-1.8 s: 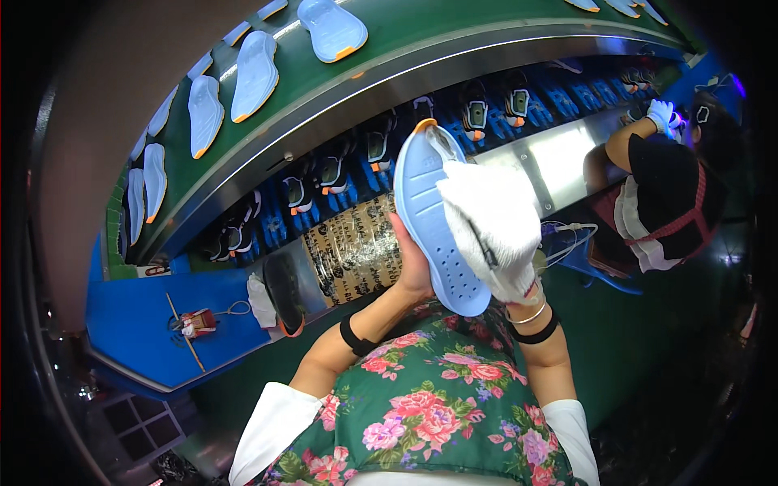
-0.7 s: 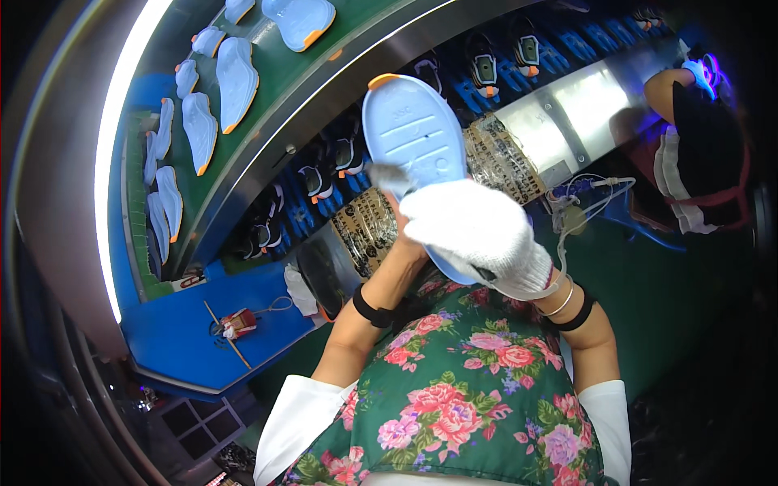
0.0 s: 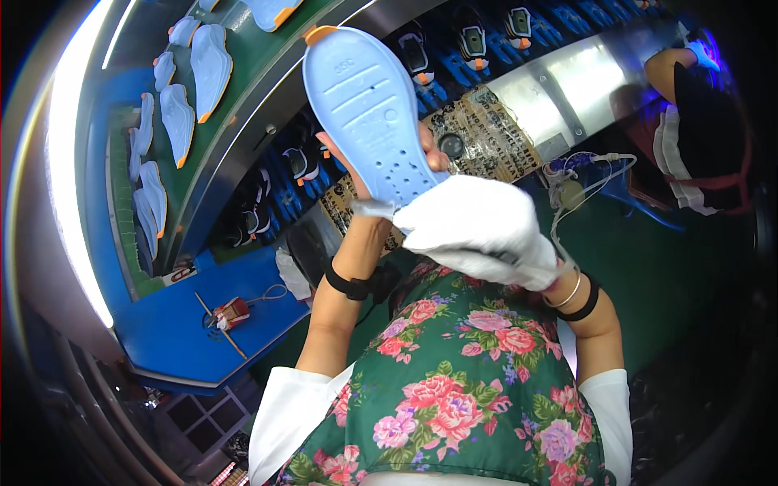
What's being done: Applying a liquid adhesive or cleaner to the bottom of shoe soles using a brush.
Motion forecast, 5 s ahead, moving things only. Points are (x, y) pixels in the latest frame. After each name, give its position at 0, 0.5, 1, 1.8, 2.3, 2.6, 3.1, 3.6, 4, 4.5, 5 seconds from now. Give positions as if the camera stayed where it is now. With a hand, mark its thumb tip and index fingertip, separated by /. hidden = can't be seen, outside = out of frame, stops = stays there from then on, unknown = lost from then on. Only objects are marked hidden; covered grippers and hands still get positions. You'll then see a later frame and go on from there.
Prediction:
black-handled glue brush: (391, 213) (403, 174) (389, 220) (480, 153) (487, 187) (496, 177) (431, 103) (455, 152) (493, 147) (456, 156) (494, 167)
light blue shoe sole with orange tip: (372, 128) (366, 111) (404, 112) (439, 153) (447, 148) (441, 140) (452, 142) (430, 131) (427, 107) (423, 86) (424, 74)
left hand: (307, 142)/(416, 138) (299, 114)/(401, 81) (321, 86)/(432, 89) (423, 141)/(449, 133) (371, 149)/(434, 132) (387, 152)/(466, 125) (408, 164)/(468, 146) (392, 141)/(462, 110) (376, 118)/(457, 81) (371, 107)/(483, 77) (362, 92)/(456, 61)
right hand: (432, 238)/(415, 228) (432, 223)/(406, 214) (427, 255)/(410, 247) (474, 160)/(464, 144) (479, 199)/(476, 181) (487, 184)/(485, 175) (476, 180)/(451, 160) (477, 182)/(470, 168) (498, 174)/(495, 159) (476, 208)/(466, 200) (493, 187)/(490, 175)

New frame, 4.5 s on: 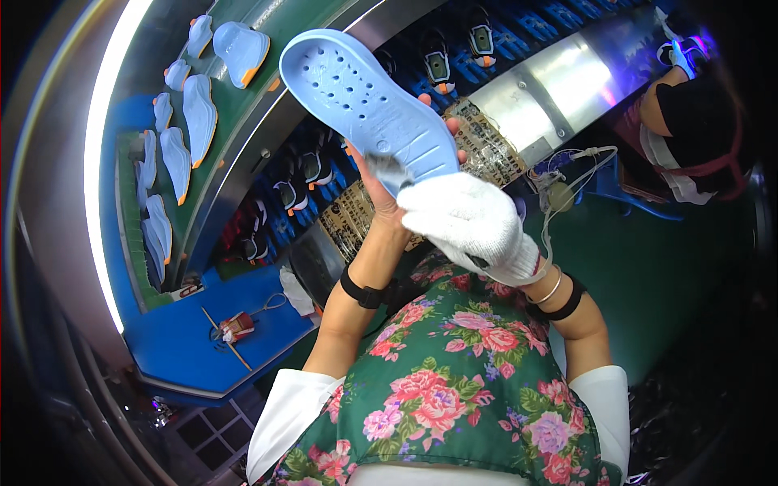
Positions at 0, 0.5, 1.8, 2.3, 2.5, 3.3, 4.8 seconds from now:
black-handled glue brush: (401, 182) (439, 187) (387, 239) (419, 229) (451, 158) (521, 170) (517, 168)
light blue shoe sole with orange tip: (376, 119) (380, 105) (407, 106) (391, 95) (416, 129) (274, 18) (273, 11)
left hand: (333, 143)/(432, 102) (326, 130)/(411, 89) (337, 117)/(410, 87) (331, 109)/(408, 89) (368, 132)/(429, 121) (226, 52)/(286, 3) outside
right hand: (425, 226)/(411, 220) (441, 205)/(434, 195) (421, 272)/(402, 269) (420, 237)/(411, 228) (451, 170)/(444, 160) (516, 173)/(516, 160) (503, 165)/(501, 155)

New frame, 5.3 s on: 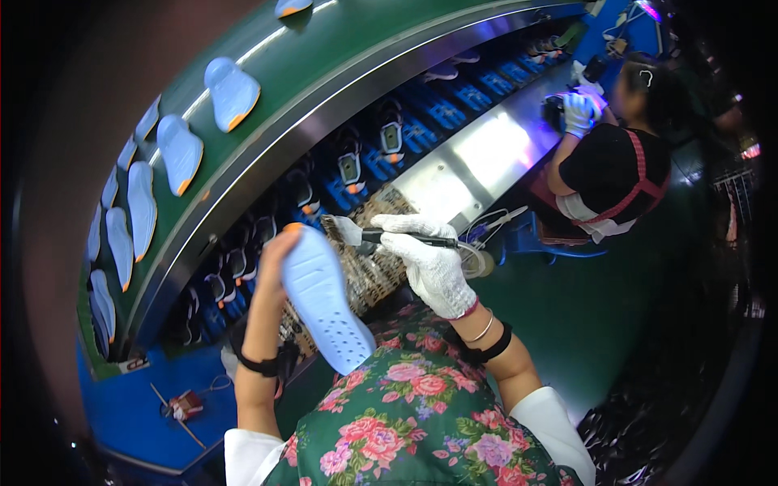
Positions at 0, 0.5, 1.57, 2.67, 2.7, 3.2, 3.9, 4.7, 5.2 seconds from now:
black-handled glue brush: (391, 237) (367, 250) (358, 242) (337, 277) (331, 282) (350, 262) (379, 306) (411, 249) (415, 232)
light blue shoe sole with orange tip: (323, 299) (354, 284) (343, 249) (316, 221) (312, 221) (322, 218) (375, 239) (365, 248) (374, 219)
left hand: (293, 234)/(304, 232) (308, 261)/(375, 260) (293, 250)/(350, 221) (263, 232)/(338, 207) (261, 231)/(336, 205) (265, 212)/(348, 194) (351, 194)/(388, 209) (346, 244)/(368, 236) (325, 237)/(391, 220)
right hand: (392, 244)/(389, 226) (365, 260)/(363, 243) (361, 266)/(347, 255) (362, 299)/(353, 293) (361, 305)/(351, 298) (375, 293)/(363, 287) (392, 317)/(380, 314) (401, 256)/(396, 247) (415, 245)/(412, 231)

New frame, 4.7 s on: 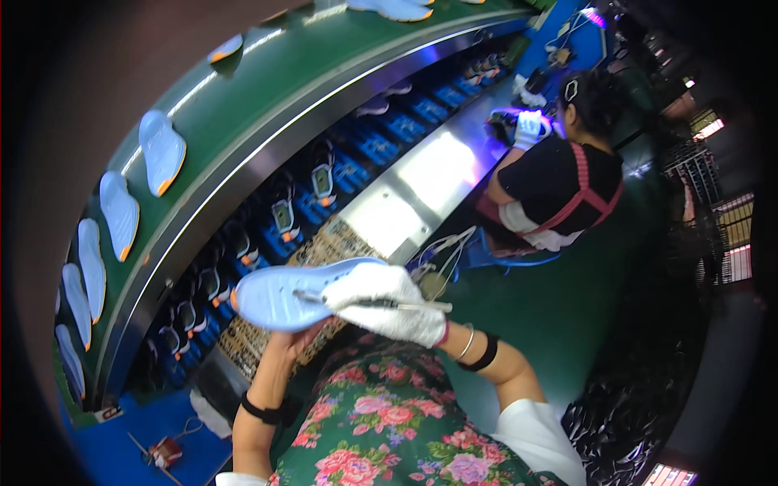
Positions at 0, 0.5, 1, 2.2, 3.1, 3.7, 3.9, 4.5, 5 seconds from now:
black-handled glue brush: (353, 301) (354, 288) (318, 262) (349, 312) (331, 331) (348, 299) (358, 282) (379, 304) (386, 282)
light blue shoe sole with orange tip: (310, 295) (314, 274) (332, 290) (297, 261) (294, 255) (312, 247) (313, 245) (317, 238) (337, 239)
left hand: (292, 291)/(313, 280) (269, 291)/(332, 269) (301, 303)/(346, 282) (263, 274)/(328, 236) (250, 268)/(323, 230) (278, 259)/(336, 227) (277, 259)/(334, 224) (277, 254)/(340, 221) (279, 238)/(353, 214)
right hand: (344, 309)/(337, 300) (356, 300)/(351, 288) (342, 304)/(324, 295) (351, 327)/(345, 320) (356, 349)/(351, 347) (358, 307)/(351, 299) (365, 298)/(362, 290) (379, 313)/(377, 304) (390, 293)/(383, 283)

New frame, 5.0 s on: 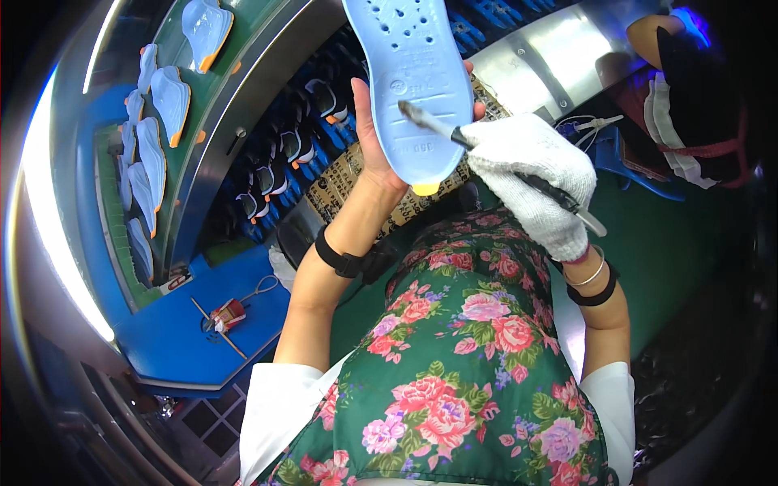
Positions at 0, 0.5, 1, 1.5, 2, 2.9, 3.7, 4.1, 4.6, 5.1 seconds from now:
black-handled glue brush: (480, 148) (503, 157) (494, 177) (446, 211) (480, 204) (557, 115) (535, 118) (560, 110) (560, 112) (554, 81)
light blue shoe sole with orange tip: (413, 79) (424, 71) (457, 81) (488, 84) (461, 68) outside outside stops
left hand: (334, 81)/(446, 51) (357, 79)/(463, 54) (378, 62)/(476, 46) (399, 60)/(474, 61) (388, 74)/(463, 68) (217, 23)/outside outside unknown
right hand: (485, 167)/(475, 148) (510, 173)/(507, 157) (504, 206)/(502, 198) (481, 252)/(467, 246) (482, 211)/(478, 202) (561, 122)/(562, 105) (533, 120)/(530, 108) (557, 111)/(557, 102) (556, 111)/(555, 102) (553, 82)/(553, 67)

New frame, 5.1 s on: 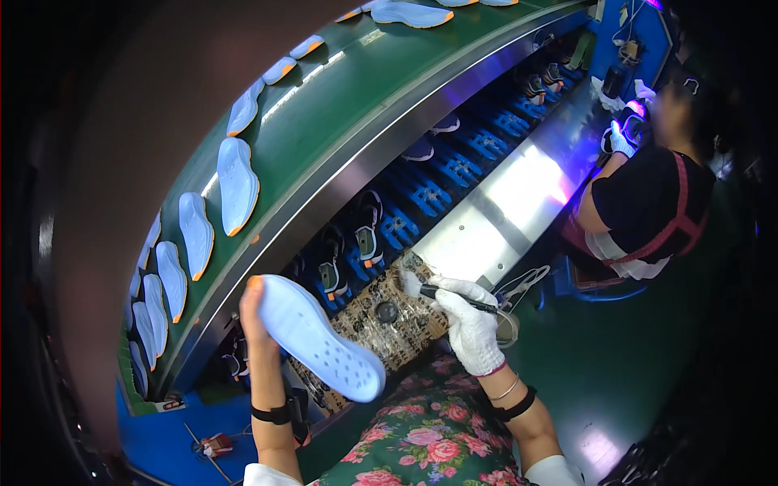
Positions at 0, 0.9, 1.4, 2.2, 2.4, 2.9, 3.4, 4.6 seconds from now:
black-handled glue brush: (444, 295) (363, 321) (336, 350) (349, 351) (344, 384) (352, 361) (347, 399) (395, 325)
light blue shoe sole with orange tip: (319, 339) (356, 338) (364, 340) (348, 343) (337, 341) (319, 330) (317, 322) (370, 324)
left hand: (258, 283)/(268, 282) (314, 324)/(375, 309) (323, 334)/(382, 310) (301, 336)/(358, 306) (295, 336)/(360, 314) (279, 332)/(351, 314) (270, 319)/(335, 302) (361, 308)/(390, 304)
right hand: (443, 296)/(443, 283) (363, 330)/(357, 315) (353, 364)/(342, 358) (366, 377)/(352, 371) (367, 395)/(353, 394) (375, 390)/(359, 385) (371, 413)/(354, 408) (399, 332)/(393, 323)

